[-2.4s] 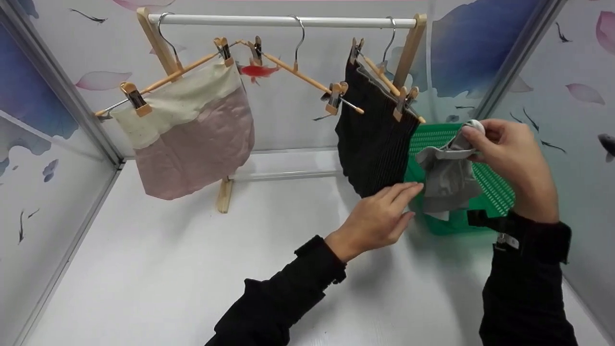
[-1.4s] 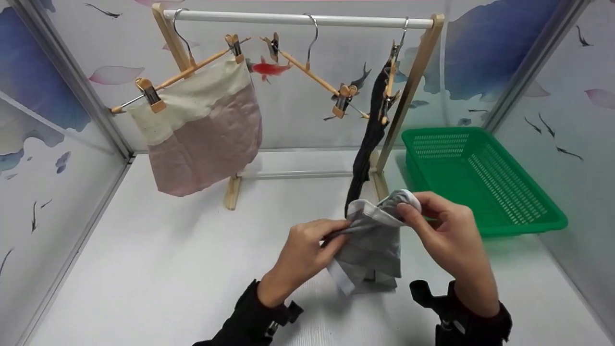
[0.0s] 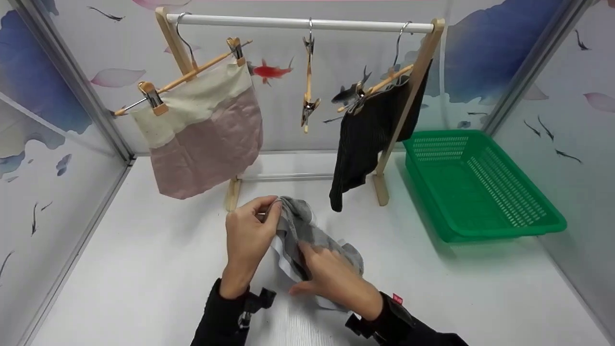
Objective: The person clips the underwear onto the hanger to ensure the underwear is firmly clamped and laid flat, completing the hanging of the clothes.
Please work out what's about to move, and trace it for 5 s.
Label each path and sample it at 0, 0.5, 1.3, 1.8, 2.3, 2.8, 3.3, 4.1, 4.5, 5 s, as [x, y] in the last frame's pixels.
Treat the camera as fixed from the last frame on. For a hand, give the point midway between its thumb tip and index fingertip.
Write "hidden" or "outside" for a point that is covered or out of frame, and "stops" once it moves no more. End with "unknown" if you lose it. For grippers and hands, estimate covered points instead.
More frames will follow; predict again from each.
gray boxer briefs: [309, 242] [304, 239] [299, 236] [292, 229] [287, 230] [289, 242] [296, 243] [298, 247] stops
left hand: [285, 201] [284, 197] [279, 195] [268, 192] [247, 193] [243, 207] [254, 229] [276, 245] [278, 240] [278, 239]
right hand: [299, 270] [303, 283] [316, 271] [324, 253] [337, 239] [347, 233] [350, 231] [352, 232] [352, 232] [356, 226]

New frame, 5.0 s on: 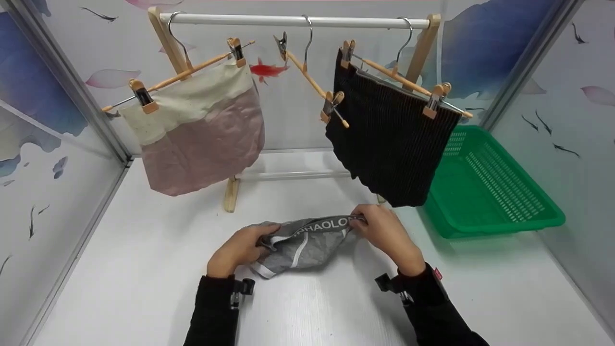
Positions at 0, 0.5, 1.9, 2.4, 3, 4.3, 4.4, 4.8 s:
gray boxer briefs: [303, 245] [305, 242] [315, 241] [317, 244] [322, 248] [326, 240] [327, 243] [323, 249]
left hand: [278, 239] [280, 227] [282, 212] [294, 222] [297, 227] [258, 218] [260, 222] [268, 229]
right hand: [356, 224] [361, 219] [364, 213] [361, 215] [355, 221] [403, 201] [402, 203] [387, 208]

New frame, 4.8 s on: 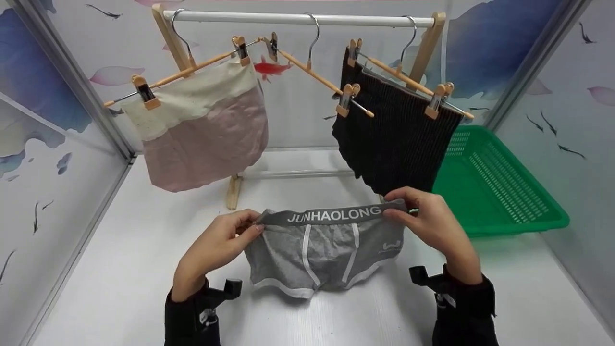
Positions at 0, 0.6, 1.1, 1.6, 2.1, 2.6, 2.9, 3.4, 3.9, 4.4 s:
gray boxer briefs: [325, 248] [320, 247] [317, 247] [317, 249] [317, 250] [316, 250] [316, 250] [315, 251] [312, 248] [312, 247]
left hand: [270, 227] [262, 218] [257, 217] [256, 222] [259, 214] [283, 226] [293, 238] [298, 250] [294, 250] [293, 249]
right hand: [389, 208] [379, 205] [370, 205] [364, 207] [362, 208] [360, 215] [356, 230] [354, 244] [351, 250] [347, 246]

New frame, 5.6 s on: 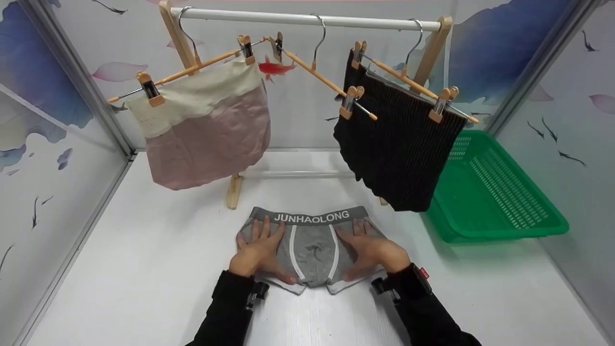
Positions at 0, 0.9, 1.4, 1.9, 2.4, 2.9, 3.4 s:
left hand: [294, 250] [296, 242] [308, 202] [313, 148] [307, 93] [318, 76] [326, 73]
right hand: [346, 252] [344, 247] [350, 188] [356, 131] [359, 111] [361, 103] [365, 101]

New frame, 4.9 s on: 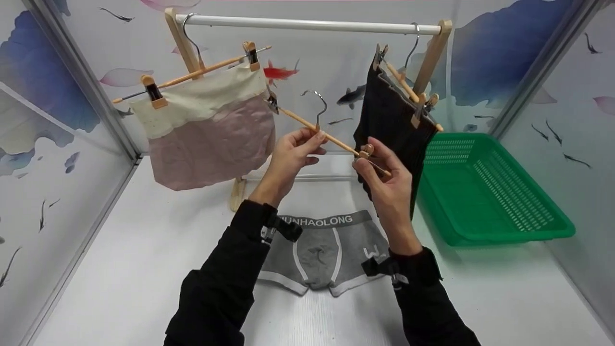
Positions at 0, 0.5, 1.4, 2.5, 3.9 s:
wooden clip hanger: [318, 131] [315, 152] [325, 167] [319, 172] [316, 194]
left hand: [329, 137] [324, 159] [262, 160] [260, 170] [280, 198]
right hand: [369, 152] [371, 161] [383, 165] [375, 166] [359, 193]

